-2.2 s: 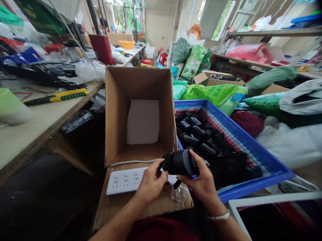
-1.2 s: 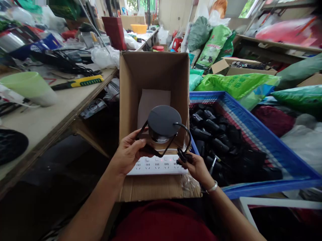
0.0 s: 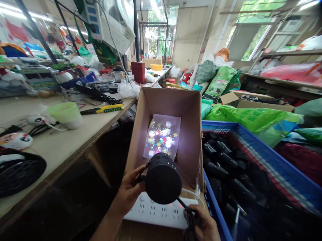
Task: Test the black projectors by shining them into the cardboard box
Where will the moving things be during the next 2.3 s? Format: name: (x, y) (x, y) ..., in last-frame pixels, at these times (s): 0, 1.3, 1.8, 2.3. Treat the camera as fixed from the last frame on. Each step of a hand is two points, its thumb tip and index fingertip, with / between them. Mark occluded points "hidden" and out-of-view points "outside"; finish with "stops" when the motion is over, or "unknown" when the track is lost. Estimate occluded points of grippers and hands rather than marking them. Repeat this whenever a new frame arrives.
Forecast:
black projector with bracket and cord: (163, 178) (177, 190) (182, 195) (196, 212)
left hand: (146, 181)/(145, 166) (155, 191)/(157, 174) (168, 214)/(172, 190) outside/(195, 217)

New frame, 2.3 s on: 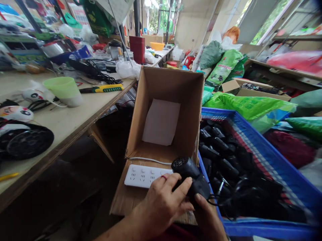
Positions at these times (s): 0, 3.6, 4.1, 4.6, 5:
black projector with bracket and cord: hidden hidden (295, 206) (220, 197) (211, 203)
right hand: (198, 195)/(194, 177) (244, 193)/(246, 192) outside outside/(299, 196) (217, 213)/(225, 188)

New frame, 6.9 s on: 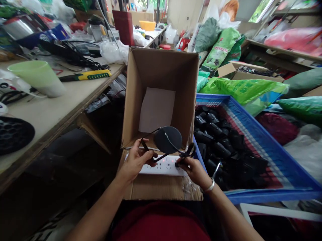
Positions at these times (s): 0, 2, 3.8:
black projector with bracket and cord: (168, 140) (172, 148) (189, 167)
left hand: (155, 151)/(148, 143) (154, 154)/(150, 143) (180, 192)/(183, 167)

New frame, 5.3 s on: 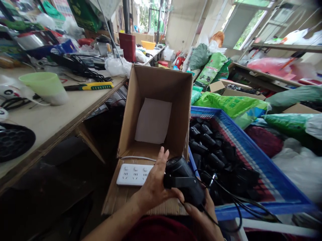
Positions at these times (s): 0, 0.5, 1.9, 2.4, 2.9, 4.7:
black projector with bracket and cord: (184, 181) (186, 190) (182, 154) (213, 184) (242, 213) (221, 175)
small mallet with black grip: (211, 183) (211, 183) (218, 185) (239, 189) outside hidden
left hand: (187, 208)/(170, 152) (179, 218)/(180, 162) (183, 157)/(180, 149) (214, 197)/(209, 181) (246, 222)/(236, 201) (215, 164)/(223, 182)
right hand: (186, 202)/(191, 180) (185, 210)/(194, 181) (211, 181)/(211, 177) (234, 189)/(232, 188) outside unknown

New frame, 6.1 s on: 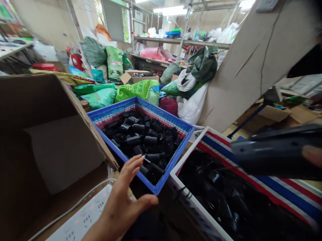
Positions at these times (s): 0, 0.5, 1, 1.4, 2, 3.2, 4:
black projector with bracket and cord: (193, 155) (214, 148) hidden hidden hidden hidden hidden
black projector with bracket and cord: hidden hidden hidden (154, 137) (136, 148) (120, 167) (6, 212)
left hand: (154, 194)/(142, 160) (116, 187)/(113, 175) unknown

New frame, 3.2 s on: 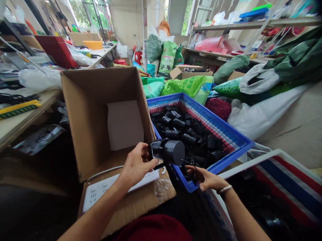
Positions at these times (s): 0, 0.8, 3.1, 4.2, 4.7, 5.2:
black projector with bracket and cord: (169, 151) (110, 148) outside hidden hidden hidden
black projector with bracket and cord: hidden hidden hidden hidden (188, 139) (194, 143)
left hand: (158, 159)/(153, 152) (94, 172)/(90, 160) outside/(190, 210) unknown
right hand: (204, 189)/(188, 166) (148, 166)/(145, 167) outside (196, 151)/(196, 152) (189, 139)/(191, 137) (193, 150)/(195, 140)

